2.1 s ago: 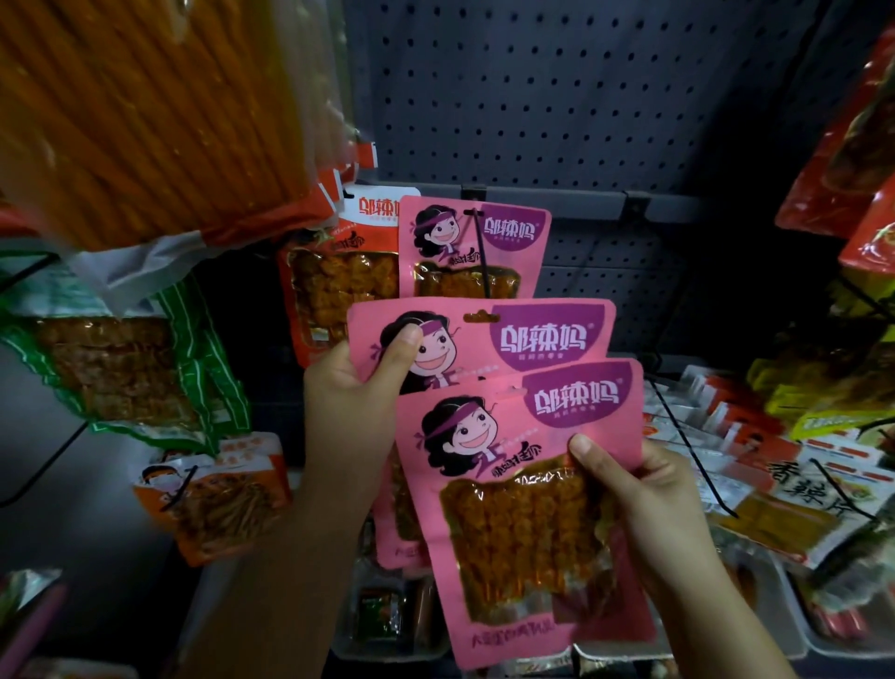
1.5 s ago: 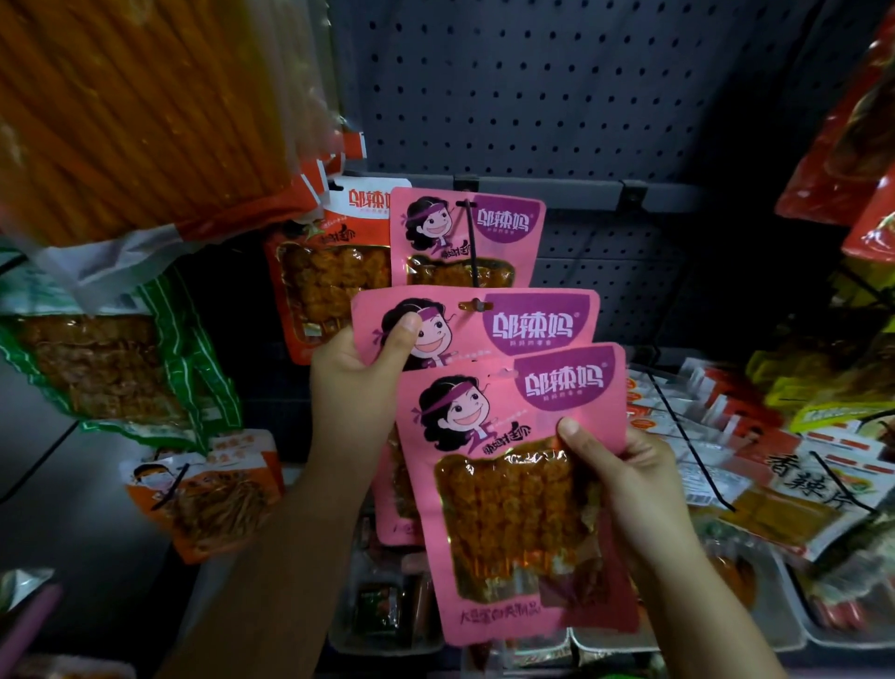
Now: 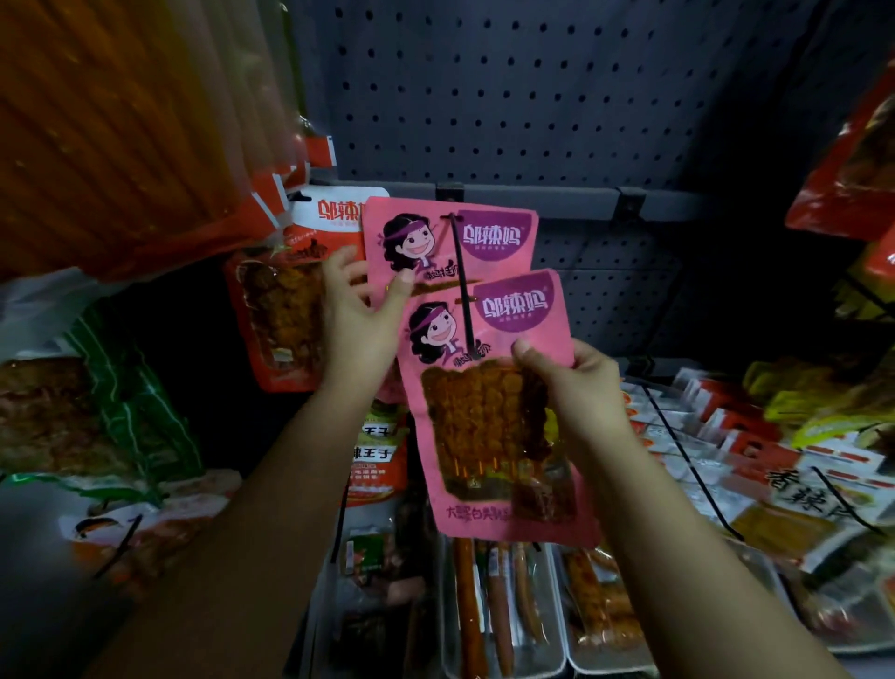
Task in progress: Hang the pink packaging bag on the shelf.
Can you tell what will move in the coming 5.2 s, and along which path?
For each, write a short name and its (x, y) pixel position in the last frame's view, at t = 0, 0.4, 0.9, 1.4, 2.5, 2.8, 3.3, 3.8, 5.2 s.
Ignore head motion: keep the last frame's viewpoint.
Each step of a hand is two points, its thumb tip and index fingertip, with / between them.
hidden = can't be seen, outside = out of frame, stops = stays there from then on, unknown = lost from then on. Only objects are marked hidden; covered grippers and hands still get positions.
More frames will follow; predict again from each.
pink snack bag: (447, 263) (461, 298) (461, 298) (461, 298) hidden hidden hidden hidden hidden
pink snack bag: (492, 409) (513, 593) outside (480, 523) (443, 303) stops
left hand: (407, 270)/(352, 244) (418, 392)/(423, 378) (414, 383)/(422, 367) (399, 350)/(398, 341) (396, 277)/(358, 261) (562, 482)/(572, 491) outside outside outside
right hand: (513, 345)/(516, 348) (541, 432)/(524, 418) (578, 359)/(568, 376) (527, 332)/(518, 342) (508, 280)/(535, 275) (647, 491)/(645, 500) outside outside outside

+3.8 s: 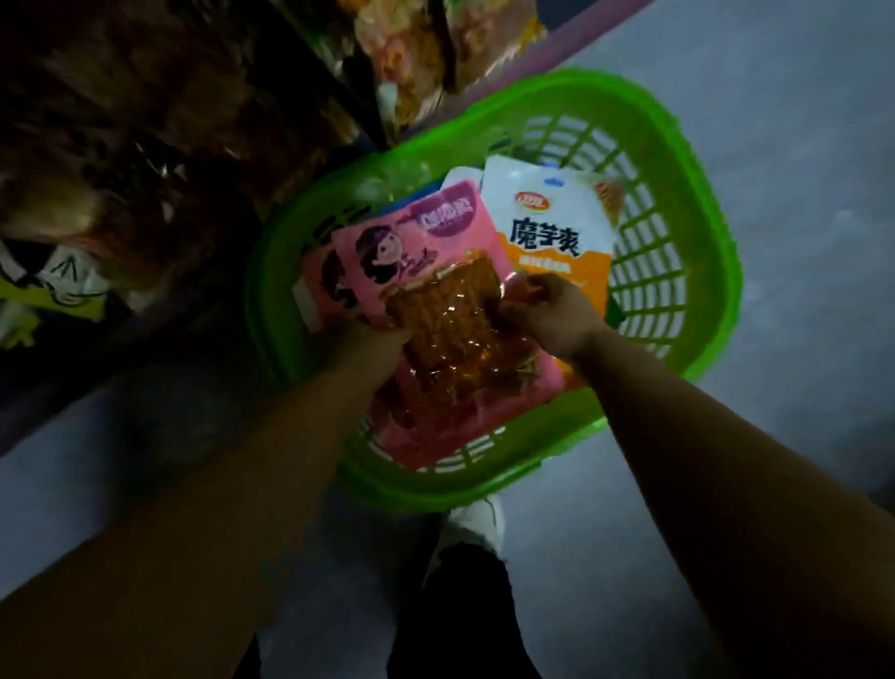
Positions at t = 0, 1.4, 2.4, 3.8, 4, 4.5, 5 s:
pink snack bag: (330, 287) (418, 334) hidden hidden hidden hidden hidden
pink snack bag: (445, 315) (526, 292) hidden hidden hidden hidden hidden
left hand: (411, 328)/(391, 316) (418, 285)/(430, 296) unknown
right hand: (490, 306)/(507, 297) (557, 304)/(533, 289) unknown

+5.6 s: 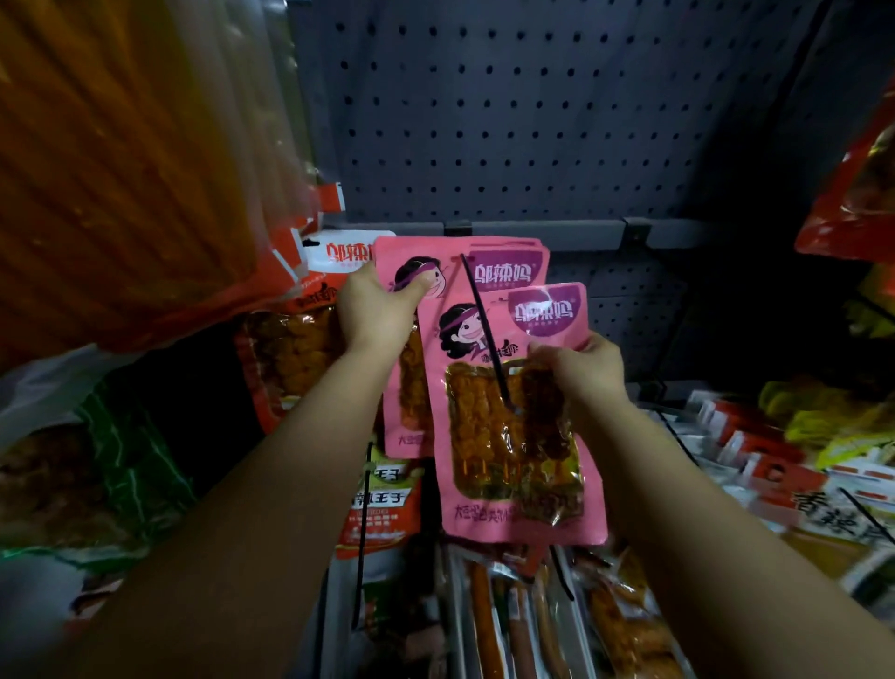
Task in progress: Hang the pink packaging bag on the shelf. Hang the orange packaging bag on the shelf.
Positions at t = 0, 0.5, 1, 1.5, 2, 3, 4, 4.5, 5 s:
pink snack bag: (413, 350) (468, 339) (468, 339) (468, 339) (468, 339) hidden hidden hidden hidden
pink snack bag: (509, 416) (512, 541) (527, 585) (504, 555) (473, 396) (472, 357) stops
left hand: (432, 271)/(408, 267) (466, 407)/(463, 398) (459, 484)/(457, 449) (445, 442)/(455, 425) (403, 358)/(400, 357) (451, 414)/(439, 410) outside outside outside
right hand: (528, 342)/(547, 336) (550, 435)/(550, 416) (606, 486)/(573, 466) (566, 429)/(544, 422) (542, 353)/(535, 365) (569, 420)/(582, 416) outside outside outside

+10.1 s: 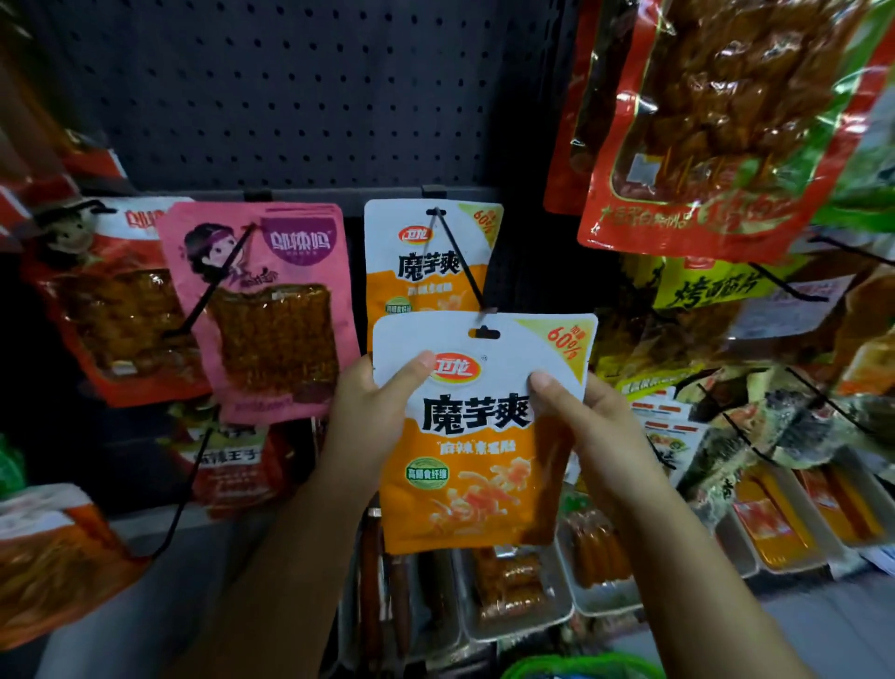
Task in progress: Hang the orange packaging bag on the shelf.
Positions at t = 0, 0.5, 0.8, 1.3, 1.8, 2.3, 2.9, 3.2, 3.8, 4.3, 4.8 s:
orange and white snack bag: (478, 431) (481, 421) (475, 418) (457, 357) (437, 303) (432, 294) (425, 297) stops
left hand: (429, 353)/(438, 342) (424, 322)/(442, 319) (422, 320)/(441, 320) (411, 290)/(412, 273) (395, 230)/(387, 232) (393, 222)/(384, 234) (432, 364)/(438, 350) (583, 550)/(599, 543) outside outside outside
right hand: (532, 372)/(517, 377) (563, 321)/(542, 338) (548, 324)/(529, 334) (521, 303)/(515, 302) (489, 247)/(487, 254) (477, 233)/(485, 252) (521, 334)/(518, 330) (685, 581)/(683, 579) outside outside outside

